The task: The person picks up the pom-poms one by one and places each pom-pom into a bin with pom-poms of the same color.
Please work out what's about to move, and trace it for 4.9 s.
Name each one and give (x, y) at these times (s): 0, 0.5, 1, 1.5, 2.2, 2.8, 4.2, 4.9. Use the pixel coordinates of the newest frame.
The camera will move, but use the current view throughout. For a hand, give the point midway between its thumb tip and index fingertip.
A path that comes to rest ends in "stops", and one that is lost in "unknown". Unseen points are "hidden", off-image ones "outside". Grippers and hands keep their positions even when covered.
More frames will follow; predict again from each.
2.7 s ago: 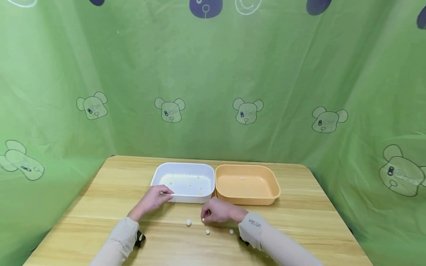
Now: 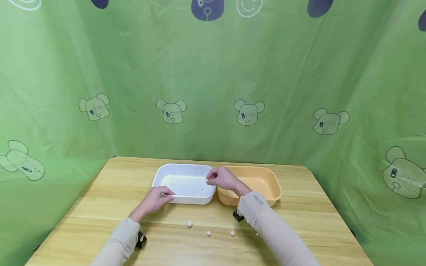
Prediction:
left hand: (186, 197) (186, 197) (186, 197) (186, 197) (186, 196) (186, 197) (201, 205) (202, 223)
right hand: (217, 181) (216, 179) (216, 178) (215, 178) (215, 176) (218, 176) (255, 190) (267, 199)

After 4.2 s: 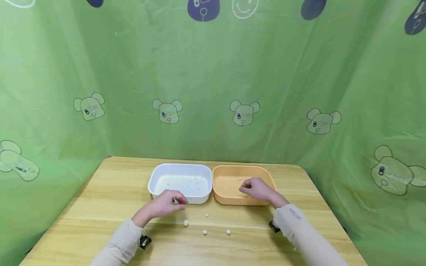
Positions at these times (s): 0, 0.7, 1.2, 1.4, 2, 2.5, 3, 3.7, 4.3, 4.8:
large white pom-pom: (186, 222) (186, 222) (186, 222) (185, 222) (185, 222) (186, 221) (188, 219) (197, 207) (207, 194) (211, 186)
left hand: (197, 204) (199, 222) (198, 223) (198, 222) (198, 221) (198, 221) (200, 220) (209, 208) (219, 194) (222, 187)
right hand: (250, 189) (262, 197) stops

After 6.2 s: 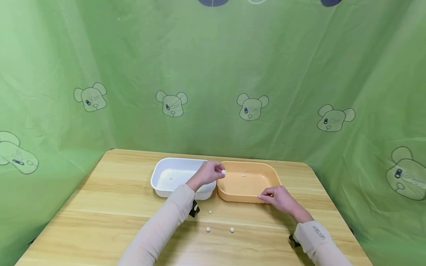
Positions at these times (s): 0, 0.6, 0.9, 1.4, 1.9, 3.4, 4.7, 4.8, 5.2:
left hand: (235, 173) (236, 171) (236, 171) (235, 172) (232, 170) (220, 219) (219, 228) stops

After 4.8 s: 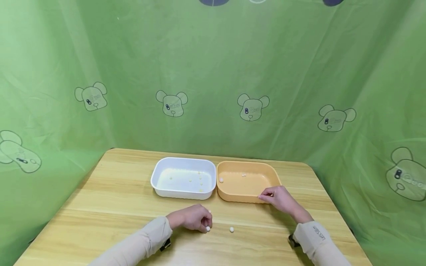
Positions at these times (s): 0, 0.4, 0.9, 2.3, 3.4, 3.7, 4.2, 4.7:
medium white pom-pom: (208, 228) (208, 230) (213, 223) (225, 188) (232, 183) (233, 179) (235, 177) (235, 176)
left hand: (219, 228) (219, 230) (223, 224) (236, 189) (243, 183) (244, 180) (246, 178) (245, 177)

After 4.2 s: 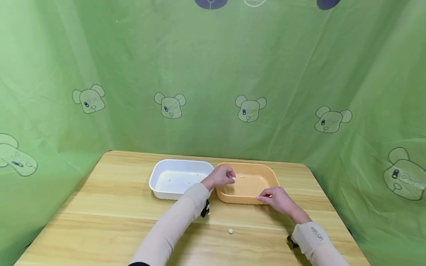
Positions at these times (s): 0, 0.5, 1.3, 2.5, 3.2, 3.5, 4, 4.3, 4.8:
medium white pom-pom: (234, 178) (233, 177) (238, 192) hidden hidden hidden hidden hidden hidden
left hand: (244, 179) (244, 178) (242, 175) (223, 204) (220, 211) (220, 211) (220, 214) stops

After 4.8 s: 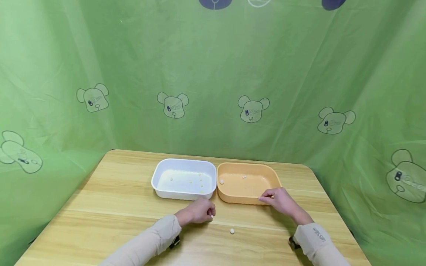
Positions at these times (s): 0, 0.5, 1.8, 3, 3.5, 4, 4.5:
small white pom-pom: (212, 216) (214, 217) (224, 195) (232, 180) (233, 176) (234, 173) (235, 173)
left hand: (222, 215) (224, 217) (235, 196) (243, 181) (243, 177) stops

